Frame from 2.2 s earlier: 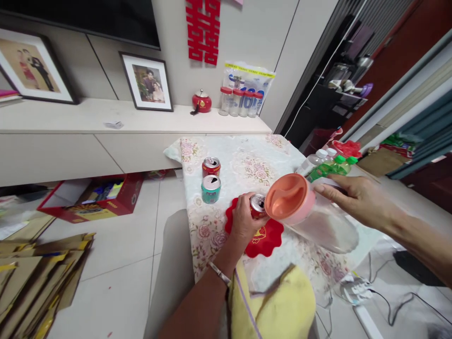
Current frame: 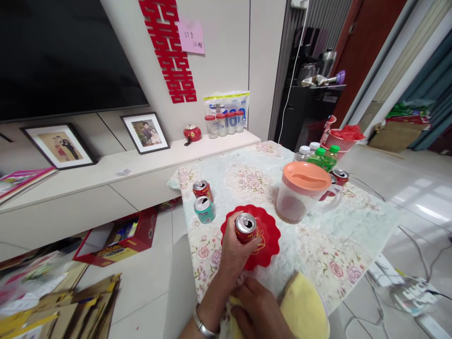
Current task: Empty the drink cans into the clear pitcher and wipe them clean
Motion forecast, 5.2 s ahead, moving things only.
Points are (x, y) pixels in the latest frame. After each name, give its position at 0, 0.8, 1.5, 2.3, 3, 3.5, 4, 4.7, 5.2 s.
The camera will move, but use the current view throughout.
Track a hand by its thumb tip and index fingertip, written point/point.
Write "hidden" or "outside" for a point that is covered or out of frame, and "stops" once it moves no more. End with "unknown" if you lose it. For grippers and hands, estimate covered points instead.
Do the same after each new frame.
red drink can: (246, 228) (251, 256) (258, 263) (252, 258) (244, 259) (258, 276) (248, 271) (262, 282) (254, 281)
yellow cloth: (290, 309) (290, 311) (290, 311) (280, 313) (287, 309) (297, 316) (298, 312) (295, 296) (299, 299)
left hand: (259, 238)/(244, 216) (265, 265)/(247, 235) (269, 271)/(257, 243) (267, 265)/(250, 239) (269, 269)/(240, 238) (281, 296)/(252, 249) (269, 294)/(235, 243) (278, 304)/(253, 260) (267, 314)/(243, 253)
right hand: (238, 310)/(226, 298) (279, 260)/(266, 247) (278, 256)/(266, 251) (268, 271)/(258, 263) (270, 256)/(258, 258) (274, 250)/(265, 260) (270, 253)/(258, 259) (288, 261)/(270, 249) unknown

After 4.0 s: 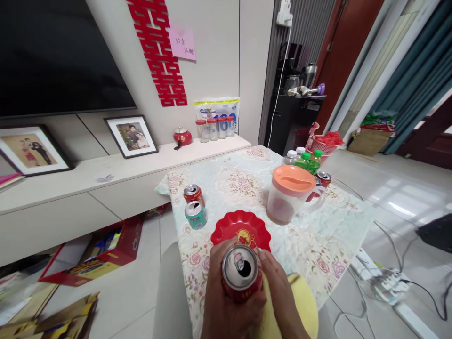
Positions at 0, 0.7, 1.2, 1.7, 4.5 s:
red drink can: (241, 272) (255, 282) (247, 281) (242, 267) (241, 275)
yellow cloth: (290, 309) (288, 294) (291, 297) (295, 301) (297, 305)
left hand: (262, 293)/(228, 246) (270, 301)/(246, 261) (261, 312)/(236, 255) (252, 282)/(226, 247) (256, 291)/(224, 253)
right hand: (262, 254)/(251, 260) (279, 259)/(262, 250) unknown

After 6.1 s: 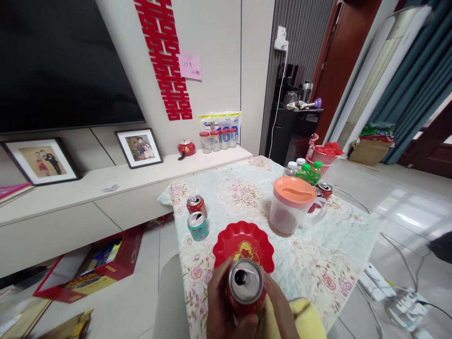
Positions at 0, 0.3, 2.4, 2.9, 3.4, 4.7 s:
red drink can: (246, 287) (242, 288) hidden (237, 295) hidden (251, 294)
yellow cloth: hidden (305, 320) (302, 322) (306, 322) (310, 322) (279, 324)
left hand: (250, 317)/(228, 263) (260, 304)/(228, 263) unknown

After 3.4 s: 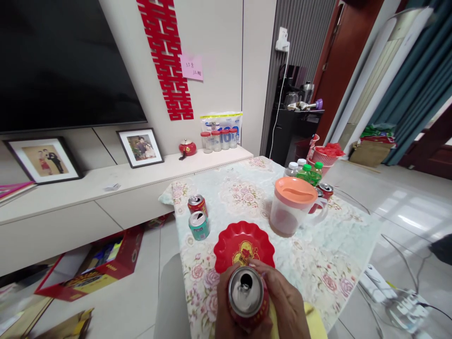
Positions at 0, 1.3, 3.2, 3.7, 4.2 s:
red drink can: hidden (252, 293) hidden hidden (224, 289)
yellow cloth: (311, 321) (280, 322) hidden hidden (297, 324)
right hand: (266, 266)/(250, 267) (268, 298)/(266, 292) unknown

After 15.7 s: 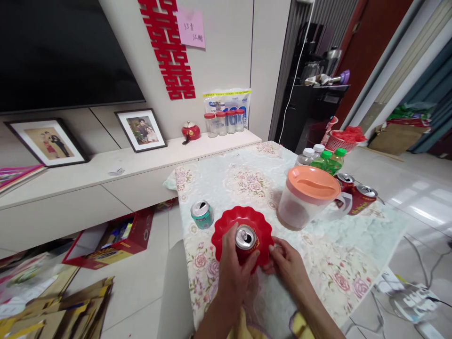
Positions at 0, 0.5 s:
right hand: (266, 244)/(265, 240) (359, 212)/(356, 207)

